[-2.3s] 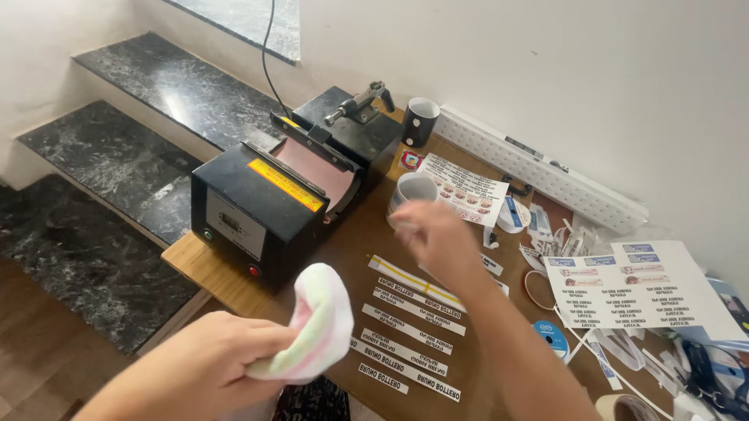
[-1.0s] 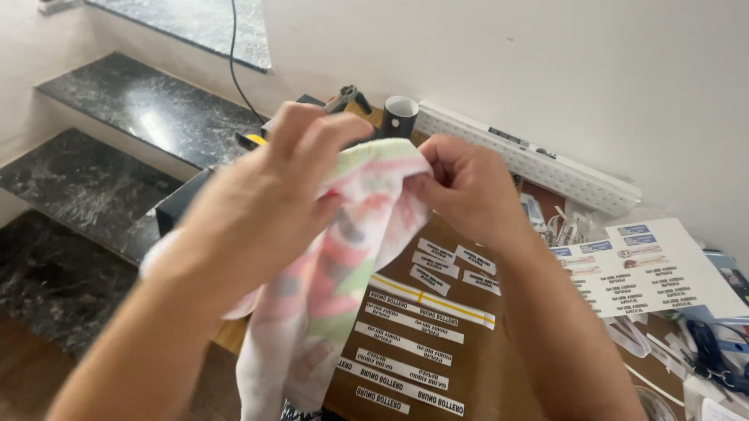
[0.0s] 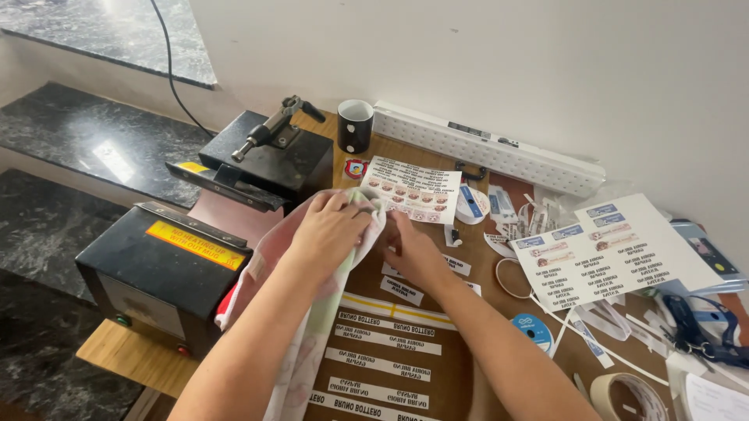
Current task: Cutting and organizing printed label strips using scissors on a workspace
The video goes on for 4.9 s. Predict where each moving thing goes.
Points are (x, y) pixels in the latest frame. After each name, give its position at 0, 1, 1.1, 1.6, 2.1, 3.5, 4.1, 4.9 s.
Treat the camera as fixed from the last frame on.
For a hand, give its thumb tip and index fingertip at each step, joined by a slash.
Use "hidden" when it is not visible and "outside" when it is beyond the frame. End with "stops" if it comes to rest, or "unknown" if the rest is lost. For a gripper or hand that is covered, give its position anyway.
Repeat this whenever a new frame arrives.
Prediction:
right hand: (383, 253)/(388, 216) (376, 247)/(388, 257) (374, 247)/(387, 256) (379, 247)/(389, 255) (374, 248)/(386, 257) (375, 248)/(388, 259) (375, 248)/(386, 257) (373, 248)/(379, 246)

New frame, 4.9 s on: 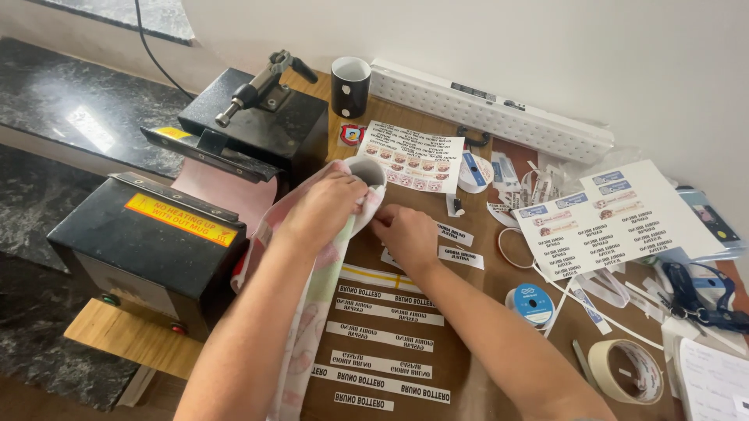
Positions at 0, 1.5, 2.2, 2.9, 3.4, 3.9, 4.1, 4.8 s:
pink, green and white towel: (310, 264) (302, 300) (287, 344) (316, 346) stops
white printed label ribbon: hidden hidden (352, 260) (428, 249) (403, 220) (398, 221) (398, 221) (473, 221)
transfer paper strip with yellow tape: hidden hidden (350, 259) (429, 254) (403, 220) (398, 221) (398, 221) (471, 221)
left hand: (371, 209)/(357, 205) (349, 279)/(357, 266) (354, 340)/(339, 310) (358, 200)/(363, 196) (365, 201)/(361, 200) (356, 202)/(358, 203) (351, 202)/(358, 202) (470, 246)/(447, 203)
right hand: (371, 222)/(377, 219) (376, 146)/(384, 150) (356, 237)/(362, 230) (463, 289)/(463, 287) (412, 213)/(422, 218) (392, 194)/(392, 192) (396, 179)/(399, 179) (497, 169)/(498, 154)

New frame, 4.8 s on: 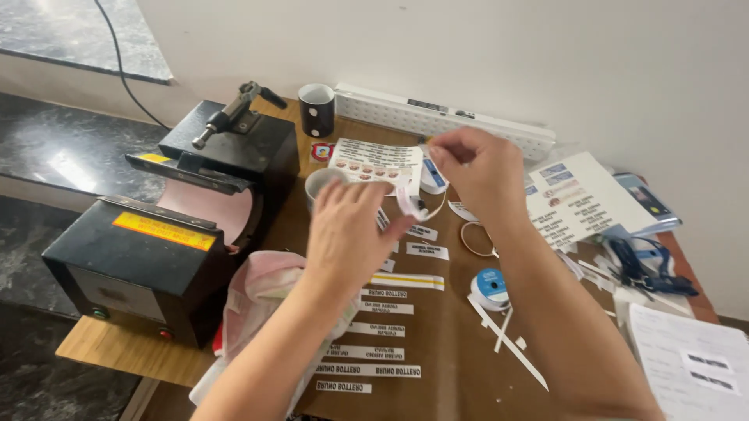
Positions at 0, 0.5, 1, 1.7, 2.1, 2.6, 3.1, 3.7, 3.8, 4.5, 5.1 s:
white printed label ribbon: (415, 201) (485, 329) (500, 354) (479, 359) (465, 352) (467, 346) (464, 348) (480, 338) (479, 337) (474, 331) (484, 337)
transfer paper strip with yellow tape: (413, 201) (489, 313) (500, 352) (473, 351) (461, 347) (462, 340) (459, 344) (475, 340) (473, 339) (468, 331) (477, 330)
left hand: (414, 222)/(392, 188) (487, 342)/(504, 305) (487, 383)/(513, 366) (500, 335)/(490, 336) (490, 315)/(487, 324) (481, 320)/(485, 277) (485, 323)/(478, 278) (478, 356)/(472, 311) (473, 357)/(465, 318) (462, 353)/(442, 324) (452, 366)/(438, 333)
right hand: (429, 156)/(429, 144) (562, 278)/(554, 255) (521, 360)/(518, 348) (489, 346)/(483, 344) (478, 334)/(475, 334) (474, 329)/(473, 327) (471, 334)/(468, 331) (490, 318)/(485, 323) (488, 318)/(484, 324) (485, 321)/(486, 331) (497, 312)/(494, 317)

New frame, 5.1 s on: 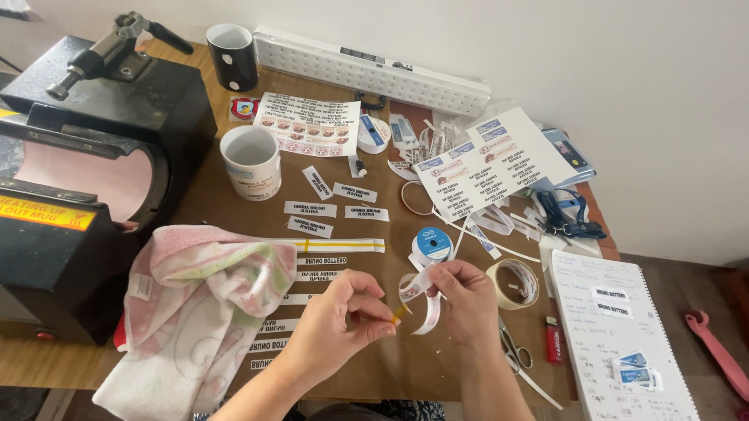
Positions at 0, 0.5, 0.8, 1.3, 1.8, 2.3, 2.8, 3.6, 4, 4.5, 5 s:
white printed label ribbon: (424, 295) (416, 288) (441, 269) (430, 269) (424, 271) (430, 316) (457, 316) (450, 294) (443, 314) (452, 307) (442, 308)
transfer paper strip with yellow tape: (415, 289) (395, 304) (424, 271) (420, 275) (417, 274) (420, 321) (446, 326) (443, 298) (443, 312) (455, 304) (442, 308)
left hand: (391, 328)/(376, 297) (372, 339)/(353, 313) (342, 331)/(316, 305) (332, 320)/(305, 295) (312, 306)/(285, 296) (303, 401)/(318, 361) (441, 359)/(443, 271) (417, 305)/(435, 302) (430, 297)/(433, 315) (437, 299)/(442, 284) (436, 336)/(434, 289)
right hand: (435, 269)/(432, 274) (466, 247)/(466, 249) (496, 226)/(491, 233) (507, 229)/(505, 234) (493, 234)/(492, 236) (514, 267)/(512, 269) (492, 282)/(491, 282) (510, 246)/(492, 246) (440, 343)/(467, 296) (450, 325)/(466, 287) (457, 311)/(453, 293)

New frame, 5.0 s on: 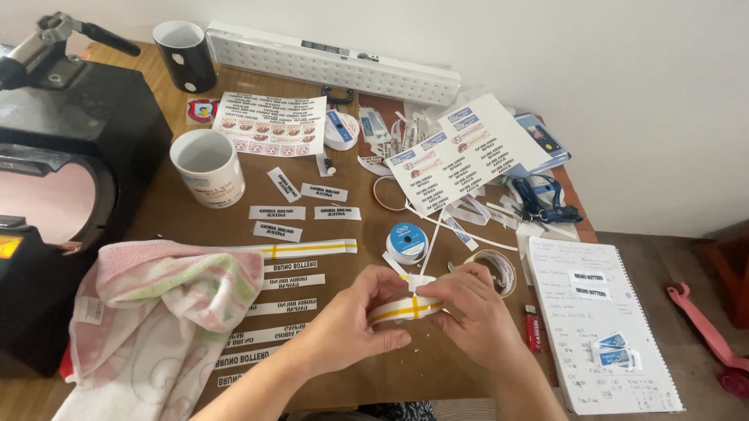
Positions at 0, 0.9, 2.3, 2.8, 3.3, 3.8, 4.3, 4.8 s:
white printed label ribbon: (412, 308) (401, 289) (389, 279) (397, 291) (397, 295) stops
transfer paper strip with yellow tape: (412, 308) (399, 291) (384, 283) (393, 292) (395, 297) stops
metal scissors: (467, 327) (481, 322) hidden (422, 355) (417, 349) (409, 342) (406, 342) (434, 362)
left hand: (405, 338)/(402, 289) (396, 299)/(397, 286) (383, 294)/(382, 281) (391, 303)/(393, 289) (398, 308)/(397, 303) (400, 311)/(398, 307) (401, 312)/(396, 306) (397, 312)/(395, 296)
right hand: (429, 309)/(422, 292) (507, 377)/(512, 362) unknown

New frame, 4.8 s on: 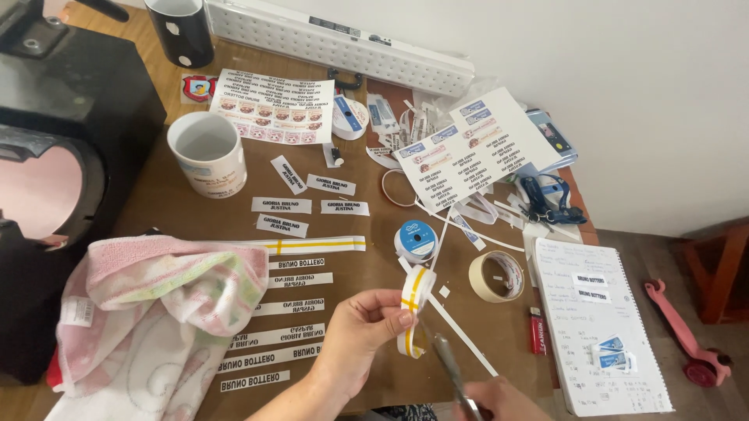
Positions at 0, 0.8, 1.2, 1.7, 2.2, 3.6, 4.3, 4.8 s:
white printed label ribbon: (414, 303) (420, 311) (413, 305) (427, 318) (433, 332) (464, 300) (415, 293) (390, 289)
transfer paper strip with yellow tape: (412, 303) (417, 311) (411, 305) (411, 276) (423, 289) (452, 170) (451, 181) (451, 181)
metal scissors: (452, 372) (520, 329) (509, 326) (525, 292) (537, 321) (578, 247) (497, 242) (391, 248)
left hand: (411, 317)/(408, 299) (410, 321)/(397, 299) (423, 326)/(406, 302) (392, 289)/(406, 298) (391, 264)/(379, 300) (454, 195)/(469, 173) (388, 252)/(392, 297) (341, 300)/(345, 288)
right hand: outside (426, 320)/(450, 296) (423, 313)/(447, 291) (440, 324)/(449, 289) (455, 341)/(458, 330) (498, 291)/(498, 261) (435, 283)/(444, 249) (405, 287)/(414, 255)

